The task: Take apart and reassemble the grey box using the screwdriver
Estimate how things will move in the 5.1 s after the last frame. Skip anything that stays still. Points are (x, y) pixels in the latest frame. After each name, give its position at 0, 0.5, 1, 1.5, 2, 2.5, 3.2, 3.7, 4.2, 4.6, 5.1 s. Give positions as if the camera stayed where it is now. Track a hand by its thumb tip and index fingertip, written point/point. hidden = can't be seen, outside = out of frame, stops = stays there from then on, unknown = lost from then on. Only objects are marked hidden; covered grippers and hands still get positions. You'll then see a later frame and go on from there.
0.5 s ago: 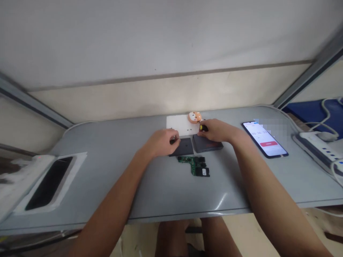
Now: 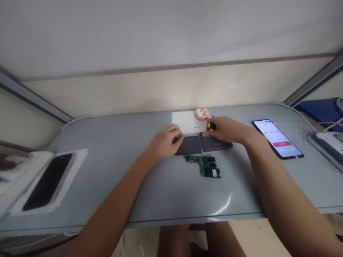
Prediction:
black and yellow screwdriver: (212, 126) (209, 125) (209, 126) (209, 126) (209, 126) (210, 126) (210, 125) (212, 124) (222, 167) (220, 166) (205, 132)
green circuit board: (206, 166) (206, 166) (206, 166) (206, 166) (206, 166) (206, 166) (206, 166) (206, 166) (203, 166) (203, 161) (195, 131)
grey box lid: (216, 143) (214, 142) (213, 142) (213, 142) (214, 142) (214, 142) (214, 142) (216, 141) (227, 135) stops
left hand: (183, 137)/(182, 141) (179, 138)/(176, 143) (178, 133)/(177, 139) (176, 133)/(170, 141) (176, 136)/(170, 142) (177, 138)/(169, 143) (176, 134)/(167, 142) (176, 136)/(168, 144) (173, 132)/(165, 141) (167, 128)/(165, 133) (167, 132)/(164, 136)
right hand: (204, 134)/(207, 131) (202, 132)/(205, 131) (202, 133)/(205, 131) (202, 133)/(205, 131) (202, 133)/(205, 130) (203, 133)/(206, 131) (203, 133)/(206, 130) (204, 132)/(207, 130) (207, 171)/(207, 160) (207, 170)/(202, 157) (199, 138)/(196, 130)

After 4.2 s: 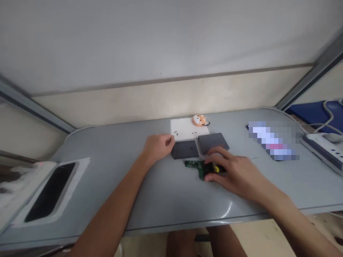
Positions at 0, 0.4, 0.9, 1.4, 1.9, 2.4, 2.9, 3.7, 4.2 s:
black and yellow screwdriver: (220, 169) (219, 168) (203, 136) (200, 147) (199, 147) (196, 148) (221, 131) (216, 121) (214, 119)
green circuit board: (203, 169) (202, 165) (193, 136) (188, 145) (187, 146) (186, 148) (189, 148) stops
left hand: (172, 138)/(165, 147) (167, 134)/(166, 139) (167, 138)/(165, 142) (168, 139)/(166, 143) (169, 139)/(167, 144) (180, 141)/(179, 141) (193, 156)/(193, 138) stops
right hand: (207, 174)/(206, 163) (206, 172)/(201, 160) (198, 143)/(194, 135) (194, 152)/(190, 146) (192, 154)/(190, 147) (192, 160)/(190, 149) (226, 114)/(217, 124) (229, 105)/(221, 117) (223, 108)/(218, 118)

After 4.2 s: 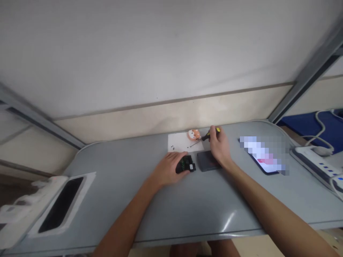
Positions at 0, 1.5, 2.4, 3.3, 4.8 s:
black and yellow screwdriver: (206, 136) (209, 144) (206, 145) (206, 146) (195, 143)
left hand: (189, 171)/(189, 155) (191, 172)/(191, 160) (188, 163)/(187, 159) (187, 161)/(187, 164) (190, 171)/(189, 159)
right hand: (212, 127)/(210, 135) (218, 130)/(212, 139) (214, 132)/(209, 141) (214, 132)/(209, 141) (194, 130)/(196, 138)

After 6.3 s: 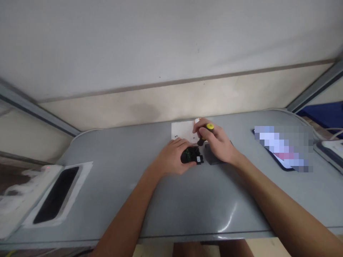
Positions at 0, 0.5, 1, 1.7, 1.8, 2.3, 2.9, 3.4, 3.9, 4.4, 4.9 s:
black and yellow screwdriver: (203, 138) (201, 132) (207, 135) (213, 128) (210, 129) (207, 131) (205, 134) (209, 135) (211, 134) (212, 133) (208, 134)
right hand: (199, 128)/(195, 134) (211, 115)/(199, 123) (210, 116)/(211, 126) (223, 107)/(211, 123) (219, 109)/(209, 120) (215, 111)/(210, 124) (210, 120)/(210, 127) (212, 118)/(214, 128) (213, 115)/(216, 125) (215, 117)/(217, 128) (211, 117)/(215, 127)

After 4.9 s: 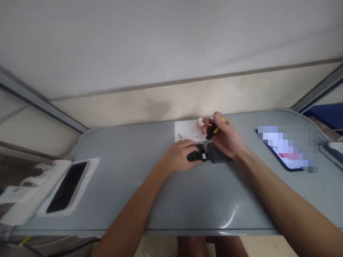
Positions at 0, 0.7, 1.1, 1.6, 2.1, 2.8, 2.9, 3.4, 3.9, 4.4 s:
black and yellow screwdriver: (211, 132) (215, 129) (216, 133) (214, 132) (211, 132) (214, 132) (210, 131) (215, 121) stops
left hand: (202, 161)/(199, 155) (202, 162)/(199, 155) (202, 162)/(199, 155) (203, 162)/(200, 155) (202, 161)/(199, 155) (202, 161)/(199, 154) (202, 161)/(199, 154) (201, 156)/(199, 153) (189, 141)/(190, 136) (189, 139)/(189, 141)
right hand: (214, 116)/(218, 126) (220, 110)/(217, 124) (216, 115)/(221, 126) (218, 113)/(219, 125) (219, 115)/(218, 123) (218, 112)/(217, 125) (218, 113)/(209, 120) (224, 110)/(221, 116) (230, 107)/(220, 115) (225, 108)/(217, 117)

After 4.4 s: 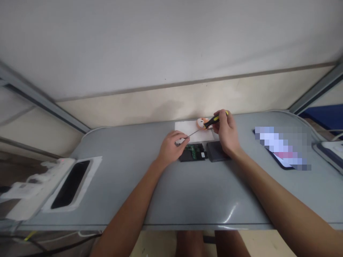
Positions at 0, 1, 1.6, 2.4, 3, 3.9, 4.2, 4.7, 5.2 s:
black and yellow screwdriver: (211, 122) (210, 123) (200, 131) (192, 131) (191, 129) (194, 127) (195, 130) stops
left hand: (189, 139)/(189, 140) (184, 140)/(188, 128) (179, 145)/(184, 147) stops
right hand: (222, 109)/(215, 118) (222, 110)/(215, 119) (206, 120)/(203, 124) (192, 123)/(192, 126) (185, 119)/(193, 123) (202, 109)/(191, 120) (193, 113)/(200, 123) (192, 114)/(199, 122) (197, 112)/(201, 121)

